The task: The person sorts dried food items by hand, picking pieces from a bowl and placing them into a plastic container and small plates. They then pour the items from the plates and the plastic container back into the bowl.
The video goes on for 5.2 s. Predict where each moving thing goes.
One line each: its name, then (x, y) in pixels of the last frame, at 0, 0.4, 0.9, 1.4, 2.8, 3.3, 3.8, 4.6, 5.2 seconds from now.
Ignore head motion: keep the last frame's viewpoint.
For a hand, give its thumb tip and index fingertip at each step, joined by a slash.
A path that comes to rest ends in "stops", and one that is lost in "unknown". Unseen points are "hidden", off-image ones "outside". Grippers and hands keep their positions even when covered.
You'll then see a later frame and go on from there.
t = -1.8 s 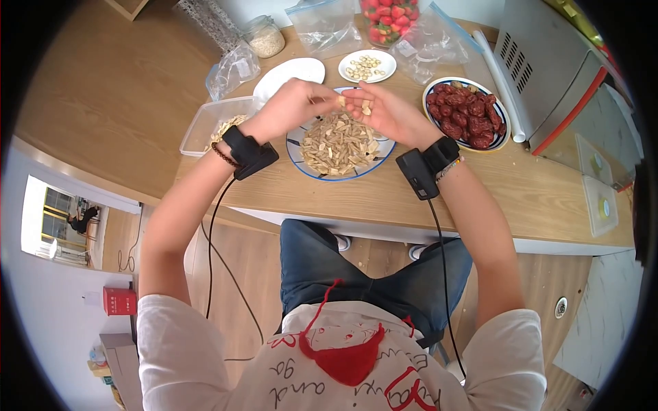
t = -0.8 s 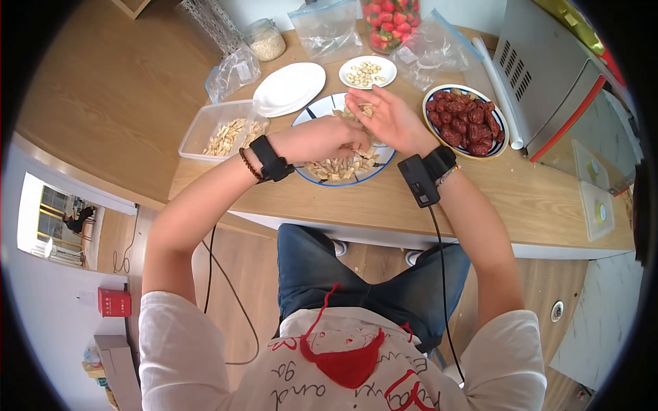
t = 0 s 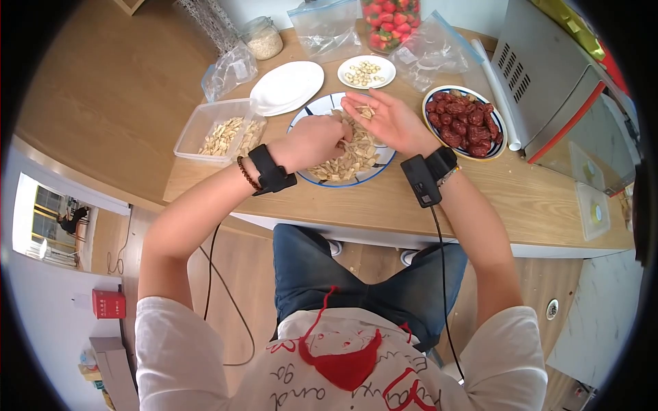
handful of pale dried slices: (365, 112) (366, 111) (366, 109) (370, 107) (366, 111) hidden hidden (391, 108) (386, 109)
left hand: (341, 150)/(343, 141) (332, 104)/(332, 99) (363, 162)/(376, 153) (361, 153)/(377, 147) (354, 95)/(360, 90) (359, 149)/(365, 139) (360, 157)/(367, 152) (356, 152)/(362, 139) (363, 162)/(354, 150)
right hand: (372, 88)/(350, 97) (372, 88)/(349, 97) (373, 87)/(350, 94) (376, 86)/(351, 90) (372, 85)/(347, 95) (380, 85)/(365, 86) (377, 86)/(379, 96) stops

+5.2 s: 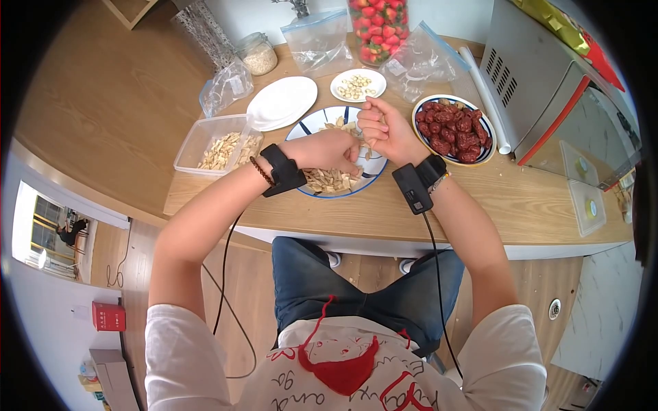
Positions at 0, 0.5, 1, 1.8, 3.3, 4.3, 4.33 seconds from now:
left hand: (356, 173)/(347, 162) (343, 129)/(330, 124) (348, 152)/(344, 143) (347, 160)/(346, 154) (329, 113)/(328, 109) (323, 114)/(321, 109) (325, 110)/(322, 104)
right hand: (369, 98)/(370, 106) (364, 104)/(356, 107) (366, 105)/(356, 105) (365, 104)/(352, 104) (362, 104)/(349, 108) stops

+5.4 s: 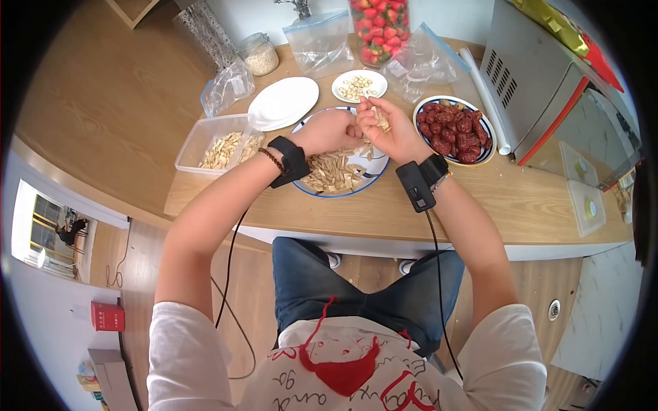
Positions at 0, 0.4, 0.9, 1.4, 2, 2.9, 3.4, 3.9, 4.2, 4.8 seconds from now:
left hand: (361, 146)/(352, 137) (339, 127)/(335, 123) (339, 118)/(334, 117) (353, 143)/(353, 140) (360, 154)/(357, 145) (357, 110)/(351, 105) (348, 139)/(347, 132) (347, 143)/(344, 136) stops

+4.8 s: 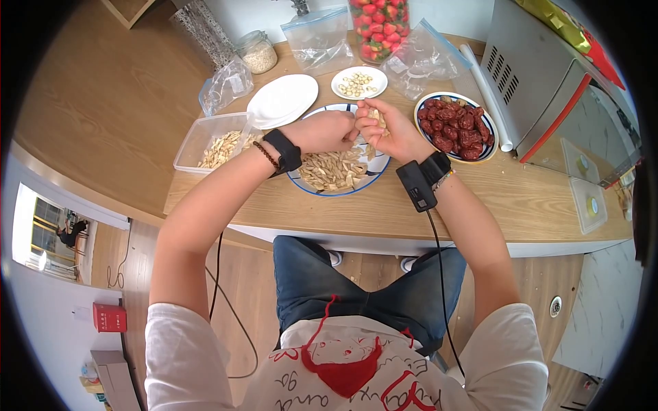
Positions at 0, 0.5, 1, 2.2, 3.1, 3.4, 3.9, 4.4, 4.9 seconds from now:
left hand: (349, 145)/(346, 137) (350, 146)/(351, 133) (356, 143)/(360, 131) (339, 106)/(333, 106) (339, 89)/(337, 87) (369, 118)/(373, 109) (344, 130)/(343, 121) (339, 123)/(337, 121) (342, 101)/(343, 100)

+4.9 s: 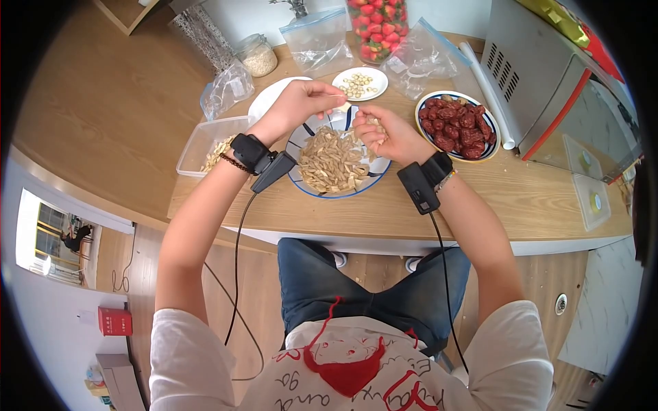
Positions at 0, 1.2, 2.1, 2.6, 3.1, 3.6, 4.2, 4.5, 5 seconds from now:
handful of pale dried slices: (374, 123) (373, 121) (374, 126) (379, 116) (371, 120) (362, 124) (367, 132) (364, 134) (212, 122)
left hand: (342, 102)/(342, 102) (360, 105)/(373, 104) (317, 125)/(323, 130) (306, 105)/(321, 110) (351, 112)/(366, 109) (361, 117)/(368, 105) (357, 117)/(370, 110) (354, 121)/(364, 105) (198, 112)/(210, 96)
right hand: (362, 107)/(363, 114) (362, 108)/(355, 112) (368, 101)/(350, 105) (368, 99)/(369, 111) (354, 89)/(349, 111) (368, 76)/(341, 94) (375, 78)/(353, 93) (398, 76)/(372, 86) (401, 76)/(379, 87)

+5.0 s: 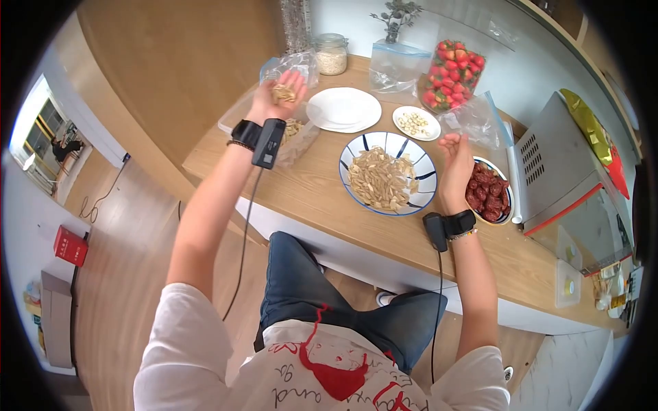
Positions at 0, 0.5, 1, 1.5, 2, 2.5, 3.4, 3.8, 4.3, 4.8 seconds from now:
small pinch of pale dried slices: hidden hidden hidden (404, 166) (414, 152) (393, 155) hidden hidden hidden hidden
left hand: (275, 79)/(293, 70) (253, 61)/(272, 68) (378, 134)/(386, 131) (383, 161)/(388, 156) (388, 131)/(390, 135) (396, 142)/(404, 148) (278, 98)/(282, 101) (383, 136)/(387, 136) (395, 172)/(400, 167) (400, 164)/(402, 162)
right hand: (468, 137)/(448, 138) (459, 135)/(439, 139) (415, 167)/(409, 154) (405, 173)/(403, 161) (413, 160)/(408, 151) (413, 156)/(409, 145) (419, 169)/(419, 164) (410, 181)/(408, 172) stops

